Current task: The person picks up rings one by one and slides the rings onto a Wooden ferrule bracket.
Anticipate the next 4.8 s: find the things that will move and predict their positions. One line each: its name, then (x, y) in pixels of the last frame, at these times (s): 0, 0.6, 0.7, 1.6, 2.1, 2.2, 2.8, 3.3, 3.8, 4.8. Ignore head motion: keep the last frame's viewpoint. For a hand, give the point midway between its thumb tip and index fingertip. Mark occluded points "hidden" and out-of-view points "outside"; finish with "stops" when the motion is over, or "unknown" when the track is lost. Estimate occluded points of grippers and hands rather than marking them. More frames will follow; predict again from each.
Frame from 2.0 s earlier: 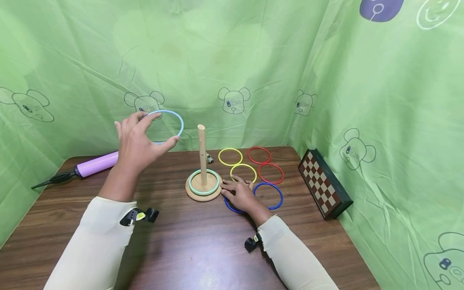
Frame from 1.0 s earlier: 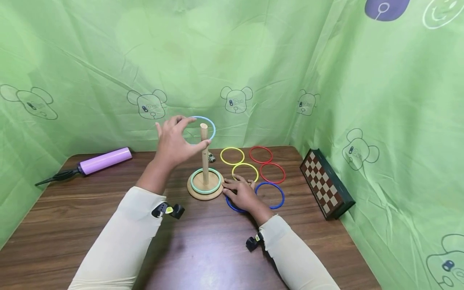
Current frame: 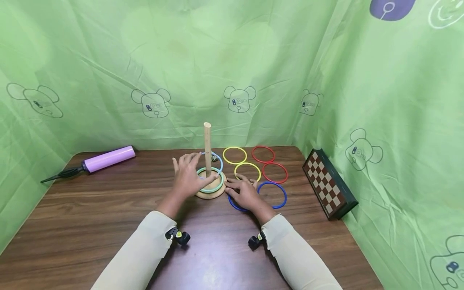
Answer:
light blue plastic ring: (210, 164) (210, 176) stops
left hand: (207, 164) (209, 175) (209, 175) (209, 177) (197, 182) (195, 184) stops
right hand: (223, 187) (223, 186) (223, 186) (223, 187) (223, 187) (223, 186) (239, 189) (241, 197) (240, 201) (241, 196)

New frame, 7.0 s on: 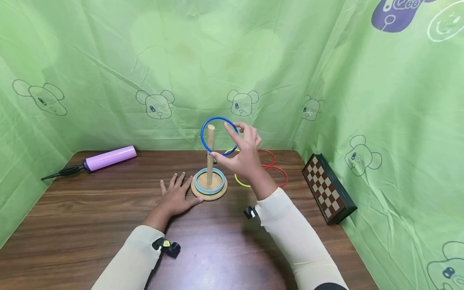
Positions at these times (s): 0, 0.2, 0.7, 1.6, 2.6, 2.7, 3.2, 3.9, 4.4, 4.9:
dark blue plastic ring: (220, 136) (216, 140) (212, 158) (209, 175) (210, 178) stops
right hand: (216, 139) (214, 140) (211, 158) (208, 176) (208, 179) (208, 179) (216, 180) (241, 185) (259, 192) (269, 196)

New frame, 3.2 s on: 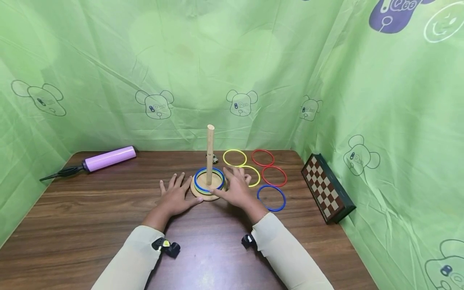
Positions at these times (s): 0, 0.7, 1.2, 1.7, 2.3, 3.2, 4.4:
dark blue plastic ring: (271, 198) (271, 198) (271, 198) (271, 198) (271, 198) (268, 194) (255, 169)
right hand: (215, 180) (240, 185) (259, 192) (268, 196) (269, 200) (265, 198) (250, 173)

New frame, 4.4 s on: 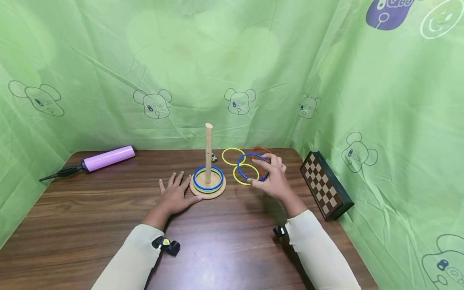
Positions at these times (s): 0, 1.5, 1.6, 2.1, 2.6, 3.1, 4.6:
dark blue plastic ring: (254, 168) (232, 127) (228, 125) (216, 133) (212, 155) (209, 166) (208, 176)
right hand: (248, 171) (230, 129) (226, 127) (213, 134) (211, 154) (208, 168) (207, 177)

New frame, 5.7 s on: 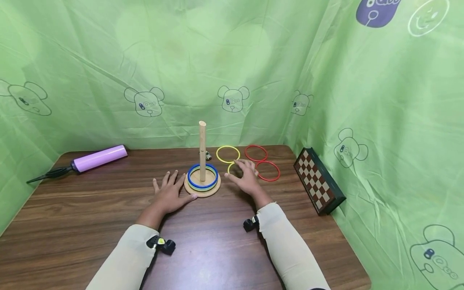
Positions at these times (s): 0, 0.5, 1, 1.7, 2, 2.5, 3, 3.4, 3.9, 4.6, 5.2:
yellow plastic ring: (241, 172) (241, 172) (241, 172) (240, 173) (239, 173) (237, 169) (235, 163) (233, 157) (233, 141) (215, 128) (203, 141)
right hand: (229, 167) (234, 170) (235, 172) (235, 174) (234, 174) (232, 171) (231, 164) (228, 158) (229, 141) (212, 128) (202, 141)

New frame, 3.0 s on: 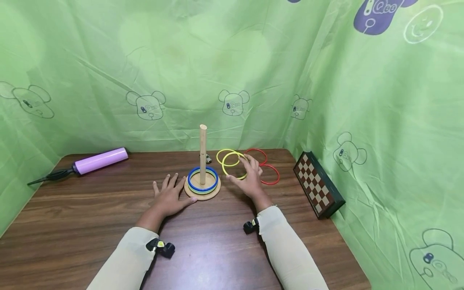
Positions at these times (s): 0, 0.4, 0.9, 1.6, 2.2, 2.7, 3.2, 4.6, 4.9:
yellow plastic ring: (236, 166) (233, 159) (233, 144) (216, 131) (204, 144) (204, 157) (203, 166) (202, 178) (202, 177)
right hand: (231, 167) (229, 161) (230, 144) (213, 131) (202, 143) (201, 156) (201, 166) (200, 177) (199, 177)

